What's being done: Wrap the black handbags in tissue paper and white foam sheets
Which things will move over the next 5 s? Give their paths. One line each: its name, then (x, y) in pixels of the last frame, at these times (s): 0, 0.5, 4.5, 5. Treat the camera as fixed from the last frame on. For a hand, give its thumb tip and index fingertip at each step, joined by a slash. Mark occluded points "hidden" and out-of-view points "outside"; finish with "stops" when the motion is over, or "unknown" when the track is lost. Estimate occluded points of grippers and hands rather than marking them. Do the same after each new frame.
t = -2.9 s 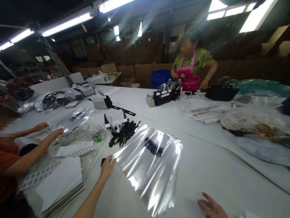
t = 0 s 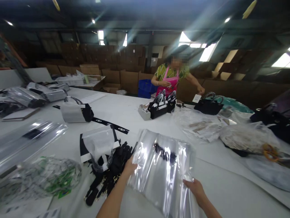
stack of clear plastic bags: (164, 170) (149, 169) (154, 173) (154, 173)
right hand: (185, 178)/(186, 180) (168, 172)/(168, 173) unknown

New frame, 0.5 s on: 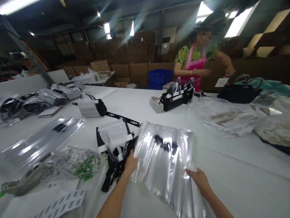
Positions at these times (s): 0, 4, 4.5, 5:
stack of clear plastic bags: (165, 163) (171, 168) stops

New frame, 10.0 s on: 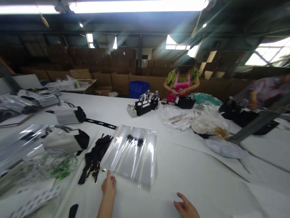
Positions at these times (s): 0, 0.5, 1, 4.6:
left hand: (111, 168)/(112, 174) (114, 158)/(112, 165) (116, 158)/(114, 163) unknown
right hand: (176, 198)/(175, 192) (148, 156)/(158, 159) (149, 159)/(152, 158) (251, 195)/(246, 186)

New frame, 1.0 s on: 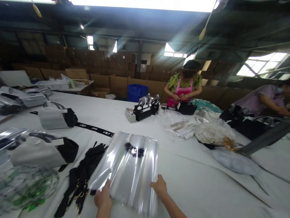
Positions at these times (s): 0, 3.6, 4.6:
stack of clear plastic bags: (129, 170) (123, 172) (123, 172)
black handbag with wrapped handles: (149, 109) (149, 109) (175, 143)
black handbag with wrapped handles: (155, 106) (155, 106) (189, 161)
right hand: (152, 179)/(155, 177) outside (202, 135)/(200, 138)

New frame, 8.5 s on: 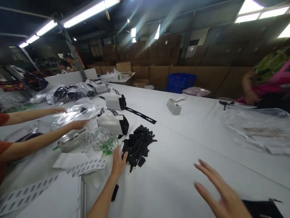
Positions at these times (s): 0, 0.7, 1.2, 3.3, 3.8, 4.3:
pile of black straps: (138, 145) (138, 149) (172, 210) hidden hidden hidden
thin black strap with clasp: hidden hidden (154, 154) (159, 154) outside (191, 212)
left hand: (126, 152)/(121, 145) (139, 142)/(134, 135) (170, 215)/(160, 193) (164, 171)/(161, 162) (130, 137)/(127, 134) (123, 136)/(121, 137)
right hand: (194, 181)/(193, 165) (133, 133)/(135, 129) (159, 189)/(157, 177) unknown

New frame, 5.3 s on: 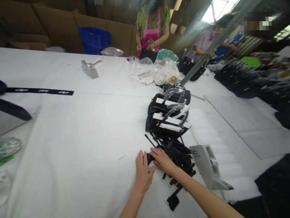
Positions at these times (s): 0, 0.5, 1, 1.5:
pile of black straps: (174, 159) (178, 160) (186, 151) (184, 151)
left hand: (149, 165)/(142, 152) (165, 166)/(158, 154) (185, 157)/(173, 147) (182, 185)/(181, 173)
right hand: (156, 159)/(148, 153) (182, 197)/(178, 180) (200, 176)/(188, 160) (182, 174)/(175, 166)

